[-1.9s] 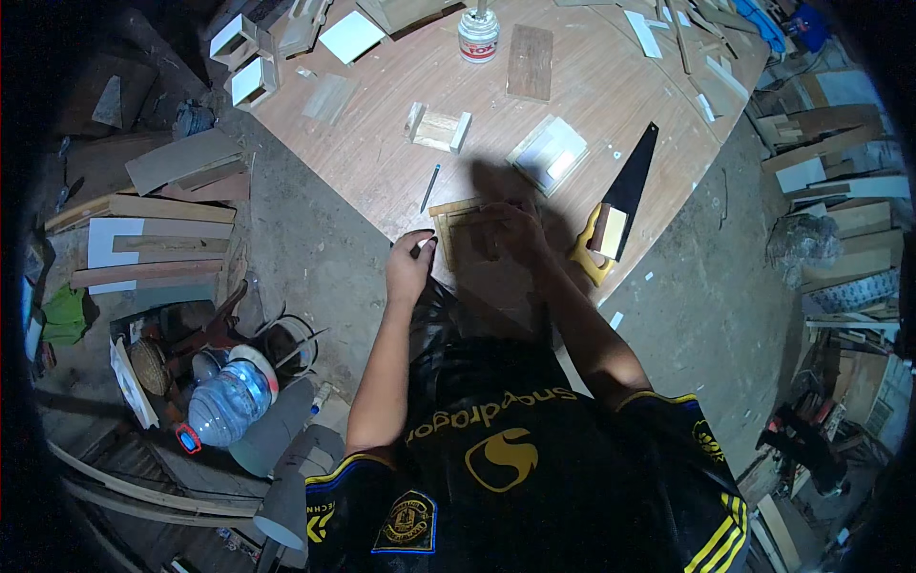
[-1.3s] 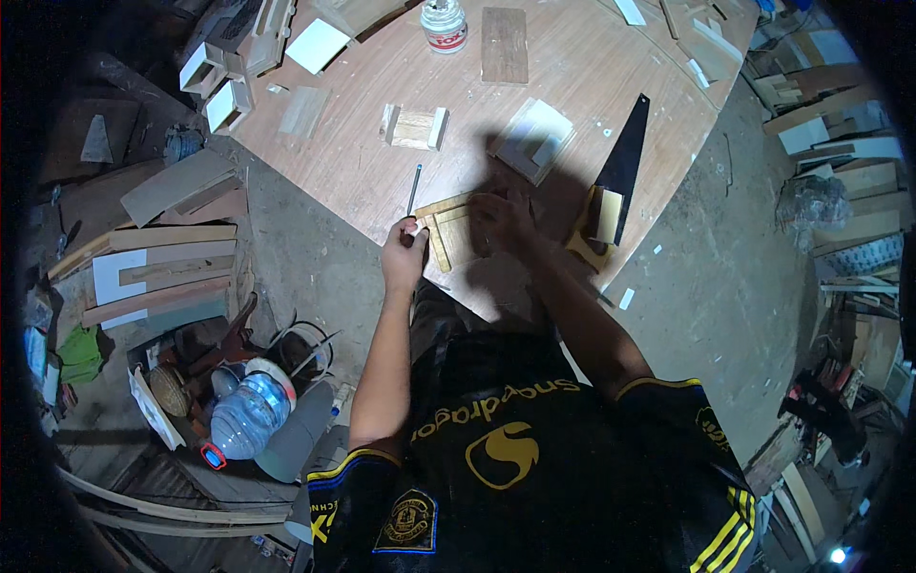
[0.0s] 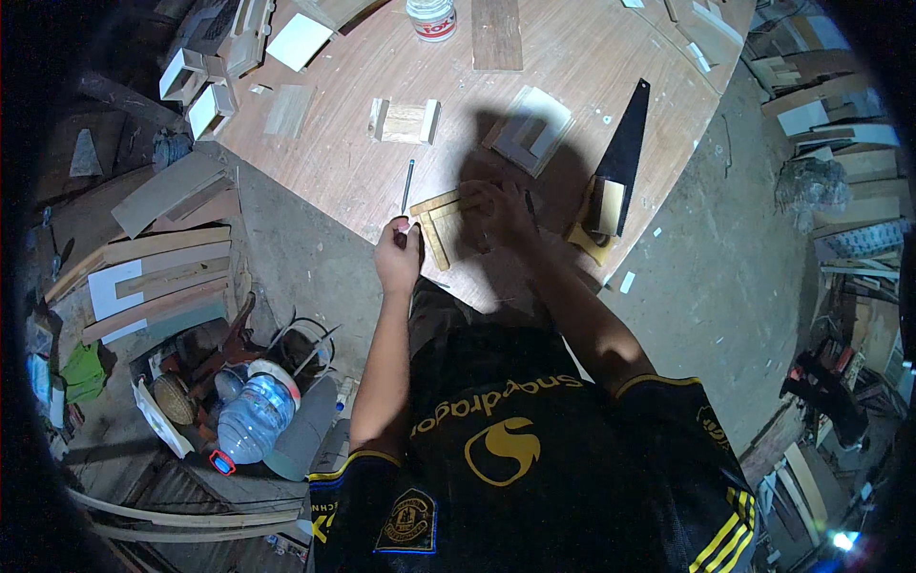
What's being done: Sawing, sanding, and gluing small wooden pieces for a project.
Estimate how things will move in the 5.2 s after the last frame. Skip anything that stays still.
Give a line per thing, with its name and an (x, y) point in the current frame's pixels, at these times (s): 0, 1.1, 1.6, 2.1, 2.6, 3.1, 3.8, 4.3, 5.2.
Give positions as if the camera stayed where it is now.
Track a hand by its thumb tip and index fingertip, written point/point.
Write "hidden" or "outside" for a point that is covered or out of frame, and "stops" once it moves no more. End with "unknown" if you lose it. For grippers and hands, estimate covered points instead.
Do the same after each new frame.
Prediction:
bundle of short wooden strips: (401, 239) (406, 237) hidden hidden hidden (481, 262) (460, 332) (469, 346) (413, 262)
left hand: (413, 229)/(404, 225) (414, 227)/(410, 224) (417, 227)/(411, 224) (420, 227)/(412, 227) (406, 220)/(396, 210) (482, 286)/(480, 236) (457, 336)/(456, 320) (468, 353)/(462, 334) (403, 270)/(399, 259)
right hand: (473, 205)/(471, 187) (476, 215)/(472, 193) (468, 215)/(460, 178) (477, 209)/(461, 179) (485, 217)/(477, 190) (505, 277)/(499, 241) (472, 343)/(475, 316) (477, 358)/(482, 338) (550, 281)/(566, 254)

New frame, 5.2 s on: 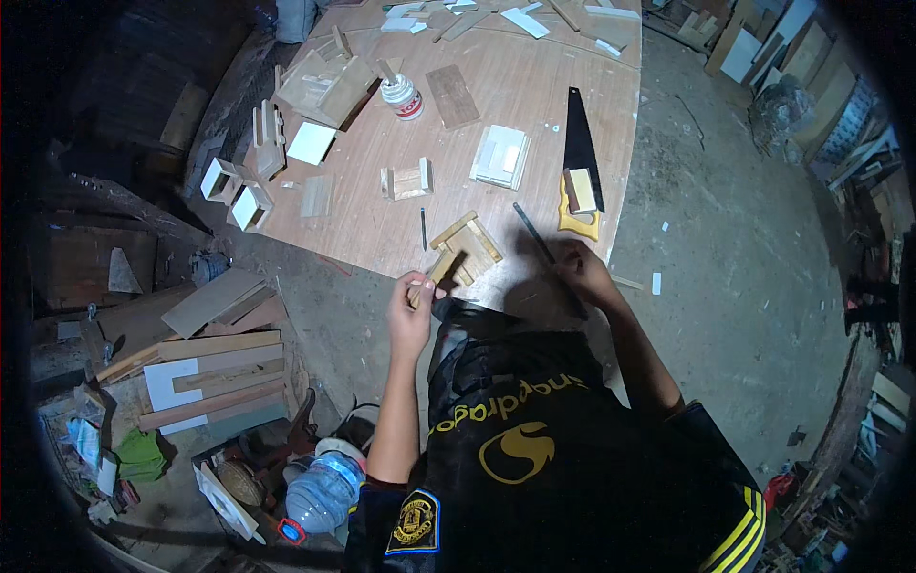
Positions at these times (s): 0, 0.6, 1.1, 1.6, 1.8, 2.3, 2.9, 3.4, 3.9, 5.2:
bundle of short wooden strips: (435, 275) (448, 272) (484, 279) (569, 292) (596, 302) (596, 293) stops
thin hacksaw blade with dark handle: (545, 251) (542, 246) (557, 240) (618, 311) (621, 342) (625, 312) (612, 298) (613, 289) (611, 290) (609, 297)
left hand: (428, 282)/(425, 277) (442, 280)/(436, 268) (478, 290)/(465, 278) (560, 297)/(562, 284) (579, 309)/(586, 297) (586, 295)/(587, 285) (583, 297)/(584, 288) (581, 296)/(584, 289) (582, 297)/(586, 289) (586, 290)/(589, 284)
right hand: (555, 267)/(560, 244) (560, 286)/(575, 271) (569, 289)/(571, 284) (596, 359)/(601, 349) (592, 368)/(608, 354) (590, 348)/(612, 323) (578, 338)/(597, 313) stops

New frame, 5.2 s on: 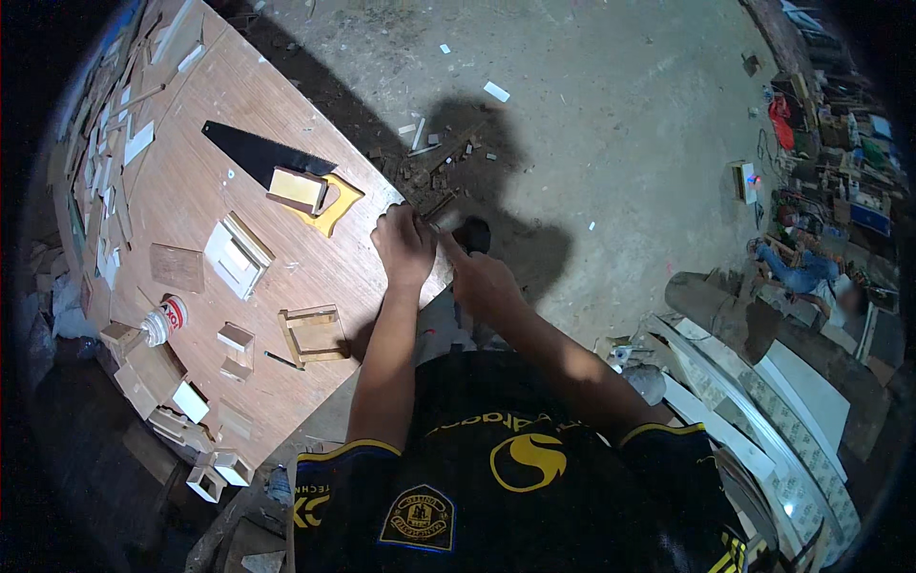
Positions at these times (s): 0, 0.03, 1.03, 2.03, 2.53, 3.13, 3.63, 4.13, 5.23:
thin hacksaw blade with dark handle: (429, 225) (430, 224) (433, 227) (421, 212) (424, 223) (421, 218) (414, 203) (423, 217) (442, 150)
left hand: (420, 222)/(416, 214) (420, 222)/(415, 214) (422, 226)/(417, 222) (425, 225)/(419, 222) (428, 230)/(420, 221) (425, 228)/(418, 220) (429, 227)/(420, 219) (426, 233)/(420, 223) (400, 187)/(395, 181)
right hand: (460, 276)/(450, 229) (460, 276)/(450, 230) (471, 287)/(456, 240) (460, 276)/(451, 228) (460, 272)/(449, 226) (458, 272)/(450, 226) (453, 265)/(447, 222) (458, 256)/(452, 219) (439, 205)/(451, 205)

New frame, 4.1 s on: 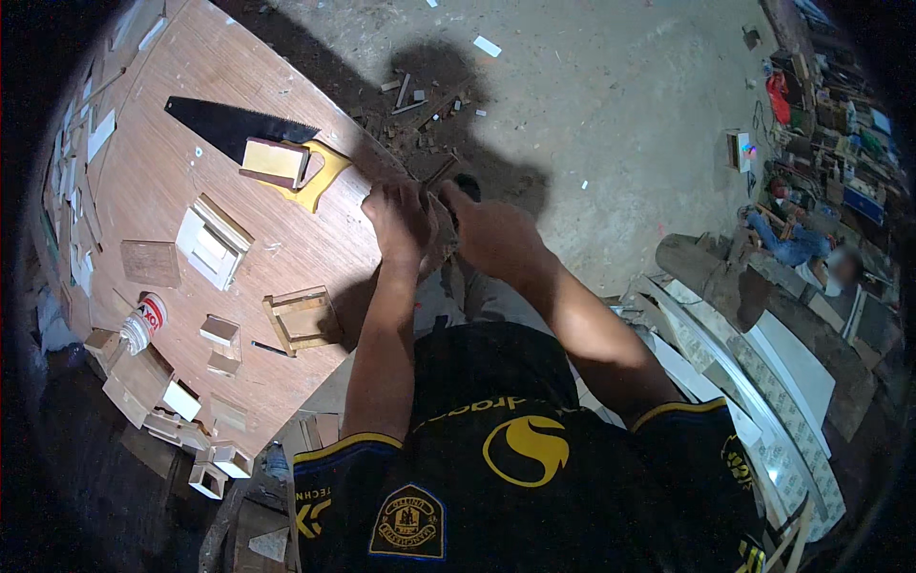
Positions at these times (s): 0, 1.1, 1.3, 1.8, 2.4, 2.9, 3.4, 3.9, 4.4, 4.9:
thin hacksaw blade with dark handle: (422, 182) (441, 107) (436, 106) (434, 108) (437, 187) (434, 195) (438, 193) (420, 174) (412, 171) (411, 163)
left hand: (422, 197)/(415, 187) (395, 149)/(388, 142) (388, 151)/(381, 148) (382, 153)/(370, 151) (384, 161)/(368, 142) stops
right hand: (463, 226)/(455, 184) (437, 167)/(450, 166) (434, 166)/(445, 165) (430, 169)/(447, 167) (471, 236)/(466, 184) (474, 264)/(459, 208) (479, 257)/(464, 203) (441, 247)/(452, 207) (447, 236)/(451, 193) (446, 232)/(448, 194)

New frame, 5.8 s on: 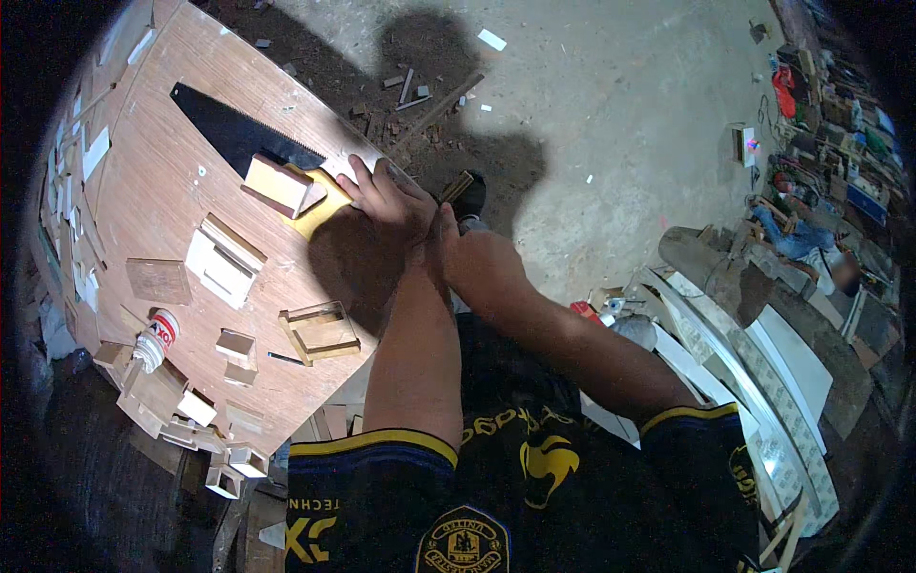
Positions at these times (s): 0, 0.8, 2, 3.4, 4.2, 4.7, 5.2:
thin hacksaw blade with dark handle: (419, 186) (422, 188) (420, 182) (433, 204) (435, 200) (422, 185) (436, 206)
right hand: (458, 253)/(458, 207) (467, 258)/(461, 205) (468, 254)/(458, 200) (466, 245)/(472, 238) (472, 241)/(476, 230) stops

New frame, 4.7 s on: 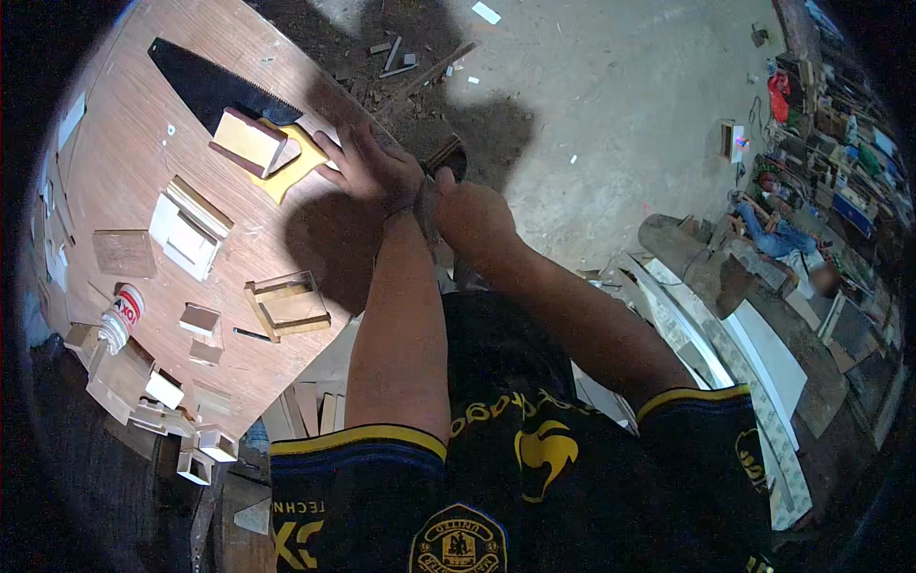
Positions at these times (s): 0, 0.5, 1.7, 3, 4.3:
thin hacksaw blade with dark handle: (404, 150) (418, 174) (405, 154) (406, 169) (405, 159)
right hand: (451, 207)/(456, 195) (455, 212)/(458, 201) (433, 204)/(444, 194) (440, 217)/(447, 206) (440, 208)/(448, 198)

